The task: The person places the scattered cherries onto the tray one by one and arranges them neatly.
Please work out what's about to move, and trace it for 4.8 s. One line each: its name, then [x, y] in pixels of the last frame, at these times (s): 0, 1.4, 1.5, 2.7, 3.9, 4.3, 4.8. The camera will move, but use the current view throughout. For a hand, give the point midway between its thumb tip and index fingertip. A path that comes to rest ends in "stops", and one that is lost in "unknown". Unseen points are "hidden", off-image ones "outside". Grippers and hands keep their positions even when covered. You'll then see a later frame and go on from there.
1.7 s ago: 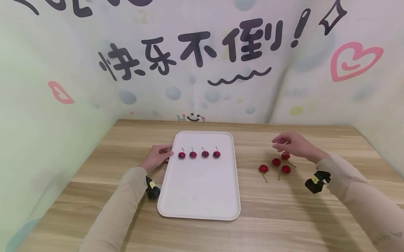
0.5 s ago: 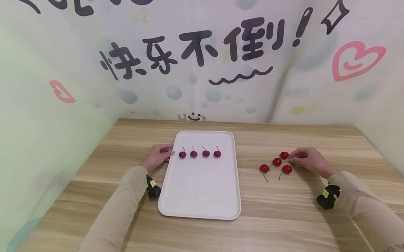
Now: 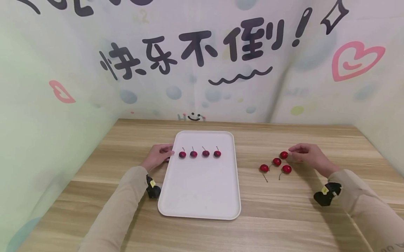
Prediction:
red cherry with stem: [283, 155] [249, 153] [246, 154] [189, 173] [178, 175] stops
right hand: [289, 152] [252, 147] [249, 148] [189, 164] [179, 167] stops

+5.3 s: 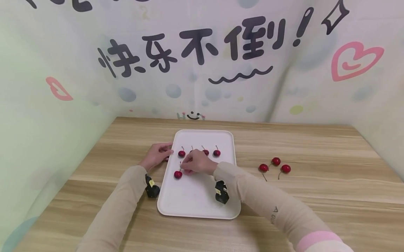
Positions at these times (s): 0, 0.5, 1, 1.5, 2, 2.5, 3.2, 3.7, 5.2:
red cherry with stem: [276, 161] [276, 161] [276, 161] [276, 161] hidden hidden [268, 164] [263, 161] [203, 172]
right hand: [181, 167] [204, 166] [249, 155] [266, 153] [267, 159] [261, 160] [259, 157] [260, 153] [201, 163]

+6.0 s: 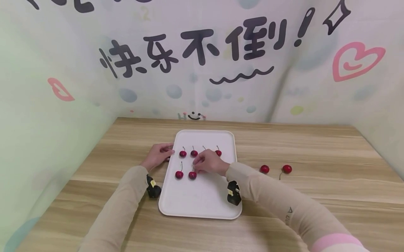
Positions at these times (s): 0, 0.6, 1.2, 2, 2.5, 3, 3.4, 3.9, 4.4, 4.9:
right hand: [193, 167] [193, 168] [193, 168] [225, 156] [260, 156] [276, 162] [275, 170] [275, 173] [276, 174] [275, 171]

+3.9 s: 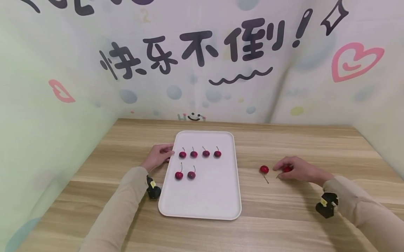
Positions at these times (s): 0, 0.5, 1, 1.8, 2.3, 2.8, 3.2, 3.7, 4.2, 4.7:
red cherry with stem: [287, 169] [287, 169] [286, 176] [276, 166] [252, 164] [222, 168] [209, 172] [205, 174] stops
right hand: [275, 173] [275, 174] [274, 171] [270, 158] [248, 153] [220, 158] [207, 162] [203, 165] [205, 167] [205, 168]

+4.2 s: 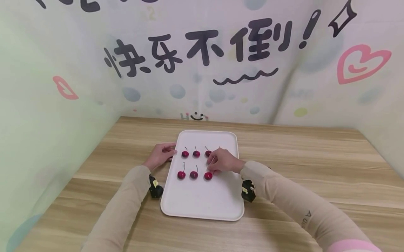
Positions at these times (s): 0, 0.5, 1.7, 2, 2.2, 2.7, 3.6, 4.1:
red cherry with stem: [267, 171] [267, 171] [267, 171] [267, 171] [267, 171] [264, 170] [257, 175] [258, 174]
right hand: [207, 167] [208, 168] [250, 161] [261, 164] [268, 167] [266, 172] [260, 178] [261, 177]

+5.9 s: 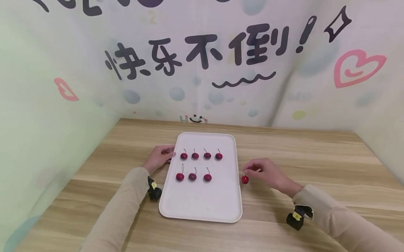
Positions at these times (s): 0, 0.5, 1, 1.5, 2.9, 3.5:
red cherry with stem: [245, 180] [228, 175] [222, 177] stops
right hand: [243, 171] [228, 167] [219, 169] [219, 169] [220, 170] [223, 166]

